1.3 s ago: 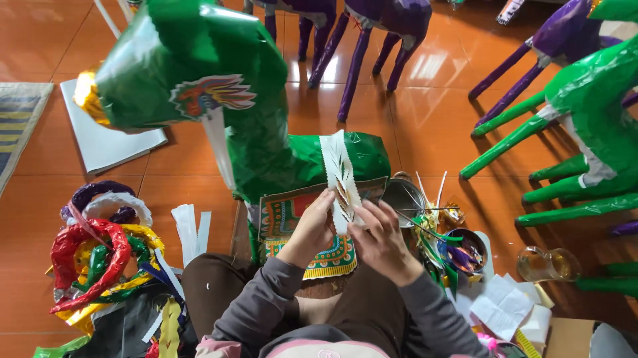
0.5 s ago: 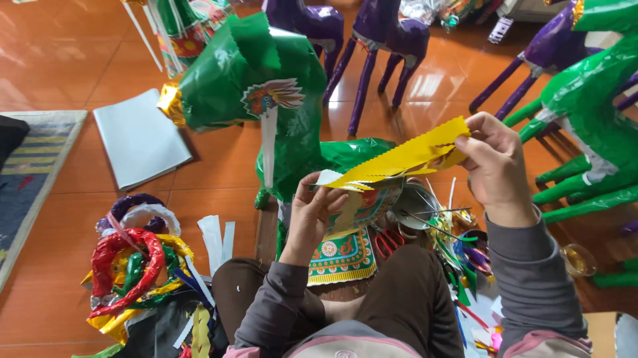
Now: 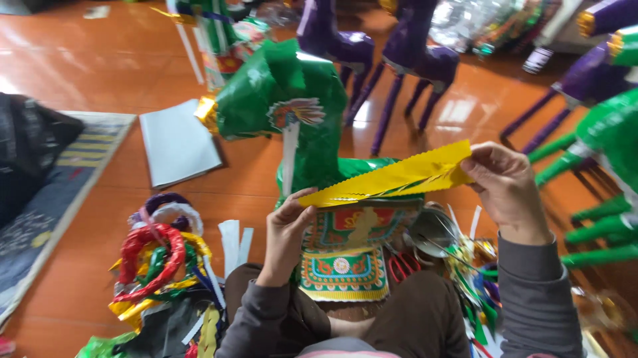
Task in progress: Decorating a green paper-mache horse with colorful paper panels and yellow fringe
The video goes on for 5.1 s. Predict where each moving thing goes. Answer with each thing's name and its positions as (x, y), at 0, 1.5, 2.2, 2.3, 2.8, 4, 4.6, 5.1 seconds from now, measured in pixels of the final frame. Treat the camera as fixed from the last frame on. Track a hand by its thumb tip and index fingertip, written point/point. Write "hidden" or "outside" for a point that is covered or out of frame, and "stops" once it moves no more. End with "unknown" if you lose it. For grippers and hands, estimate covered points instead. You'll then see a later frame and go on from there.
yellow paper fringe strip: (394, 177) (352, 62) (340, 81) (336, 84) (326, 84) (319, 80) stops
left hand: (314, 208)/(312, 211) (289, 48)/(289, 44) (290, 50)/(285, 48) (290, 50)/(285, 49) (288, 52)/(284, 50) stops
right hand: (465, 163)/(467, 154) (429, 65)/(420, 53) (401, 105)/(400, 98) (396, 110)/(394, 103) (378, 120)/(379, 116) (339, 138)/(342, 135) (339, 140)/(341, 131) (345, 133)/(351, 114)

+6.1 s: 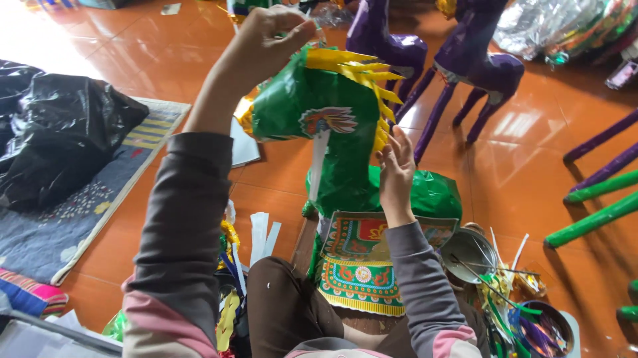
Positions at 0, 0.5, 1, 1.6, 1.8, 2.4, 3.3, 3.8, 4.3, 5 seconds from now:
green paper-mache horse: (351, 177) (351, 177) (351, 177) (363, 172) (377, 172) (405, 160) (388, 191) (389, 199) (380, 196) (379, 198)
yellow paper fringe strip: (367, 78) (370, 77) (422, 91) stops
left hand: (319, 29)/(322, 36) (320, 60)/(325, 61) (288, 220)/(287, 210) (329, 267)/(329, 249) (336, 266)/(335, 251) (351, 276)/(343, 270) (315, 259)/(310, 247) (318, 278)/(308, 268) (307, 261)/(302, 255) (297, 265)/(292, 269)
right hand: (389, 147)/(396, 129) (379, 150)/(388, 132) (393, 265)/(396, 250) (343, 231)/(338, 215) (316, 238)/(311, 222) (334, 194)/(359, 183) (402, 240)/(401, 232) (400, 229)/(410, 221) (443, 249)/(446, 239) (461, 293)/(461, 283)

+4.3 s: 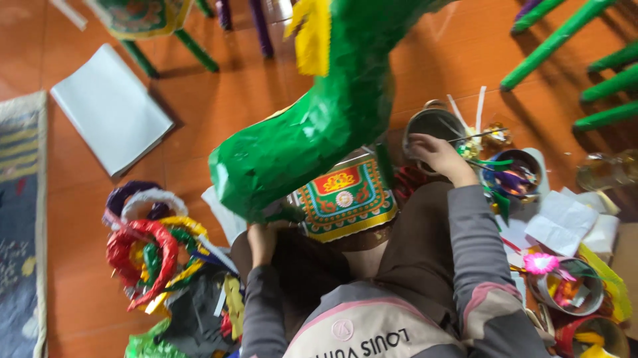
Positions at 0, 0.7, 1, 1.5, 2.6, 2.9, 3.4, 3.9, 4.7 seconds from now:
green paper-mache horse: (329, 124) (327, 123) (334, 113) (331, 113) (328, 123) (322, 129) (317, 131) (325, 124) (358, 109)
thin dark glue brush: hidden (448, 161) (447, 162) (429, 73) (465, 106) (438, 160) (417, 160) (408, 166) (372, 163)
left hand: (282, 221)/(274, 216) (274, 226)/(271, 231) (302, 226)/(292, 215) (304, 217)/(293, 212) (301, 222)/(291, 216) (273, 231)/(268, 228) (271, 225)/(271, 228) (275, 226)/(272, 227) (307, 221)/(295, 213)
right hand: (413, 150)/(413, 137) (441, 181)/(438, 172) (447, 168)/(446, 156) (443, 137)/(431, 110) (457, 147)/(460, 140) (450, 174)/(445, 171) (416, 184)/(419, 173) (410, 180)/(402, 180) (382, 191)/(376, 188)

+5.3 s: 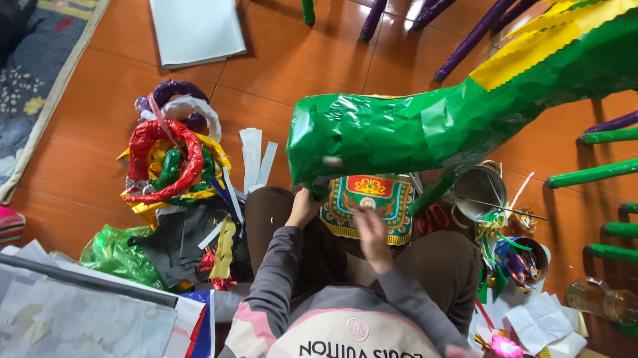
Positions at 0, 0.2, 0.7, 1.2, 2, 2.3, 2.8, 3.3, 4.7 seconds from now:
green paper-mache horse: (434, 124) (435, 126) (433, 124) (426, 130) (419, 129) (409, 131) (424, 130) stops
thin dark glue brush: (344, 185) (419, 190) (371, 180) (442, 185) (433, 180) (467, 193) (469, 199) (437, 205) hidden
left hand: (331, 198)/(320, 187) (331, 197)/(320, 188) (330, 197)/(320, 191) (331, 197)/(320, 193) (329, 198)/(319, 196) (326, 198)/(313, 199) (319, 208)/(316, 202) (337, 244)/(334, 238) (350, 241)/(353, 228)
right hand: (359, 212)/(354, 211) (406, 220)/(404, 218) (387, 215)/(383, 212) (439, 206)/(443, 207) (461, 208)/(454, 199) (486, 213)/(482, 219) (482, 220)/(476, 221) (449, 219)/(444, 221) (404, 226)/(399, 219)

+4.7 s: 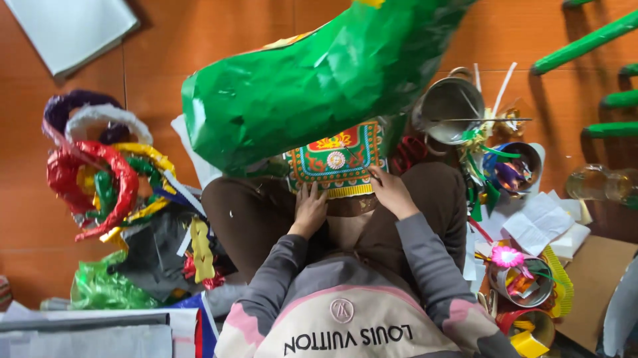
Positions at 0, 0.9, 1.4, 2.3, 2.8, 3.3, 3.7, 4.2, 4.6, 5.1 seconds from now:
thin dark glue brush: hidden (353, 147) (354, 143) (417, 128) (455, 119) (453, 129) stops
left hand: (326, 206)/(326, 191) (327, 208)/(326, 192) (327, 209)/(326, 193) (327, 200)/(327, 189) (256, 202)/(257, 194) (253, 189)/(253, 184) (255, 191)/(255, 188) (253, 192)/(253, 189) (252, 189)/(252, 185) (249, 189)/(248, 186)
right hand: (373, 179)/(367, 173) (358, 165)/(356, 156) (361, 164)/(354, 155) (418, 201)/(416, 190) (450, 150)/(450, 148) (351, 139)/(350, 132) (345, 135)/(341, 127) (349, 150)/(339, 140) (343, 160)/(332, 155) (347, 166)/(331, 153)

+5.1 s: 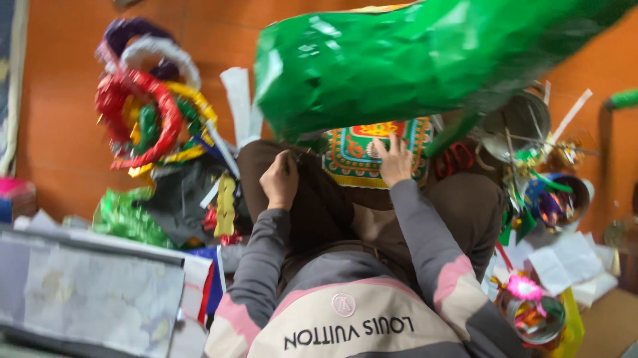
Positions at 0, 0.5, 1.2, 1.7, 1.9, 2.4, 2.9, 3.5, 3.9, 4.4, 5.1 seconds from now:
gold scalloped paper cutout: (225, 205) (225, 205) (219, 191) (219, 189) (215, 188) (216, 189) (194, 190) (278, 205) (344, 215) (345, 212) (347, 210)
left hand: (290, 157)/(290, 153) (238, 178)/(239, 172) (222, 195)/(221, 197) (222, 199)/(225, 198) (219, 203)/(224, 201) (215, 207)/(222, 203) (203, 204)/(206, 202) (276, 212)/(276, 213) (343, 215)/(339, 215) (344, 213)/(340, 213) (349, 214)/(346, 212)
right hand: (388, 157)/(376, 140) (385, 166)/(370, 146) (378, 166)/(366, 154) (386, 170)/(367, 149) (385, 169)/(367, 148) (385, 174)/(365, 151) (381, 164)/(382, 146) (373, 163)/(378, 149) (373, 166)/(371, 149) (394, 151)/(390, 156) (501, 135)/(505, 129)

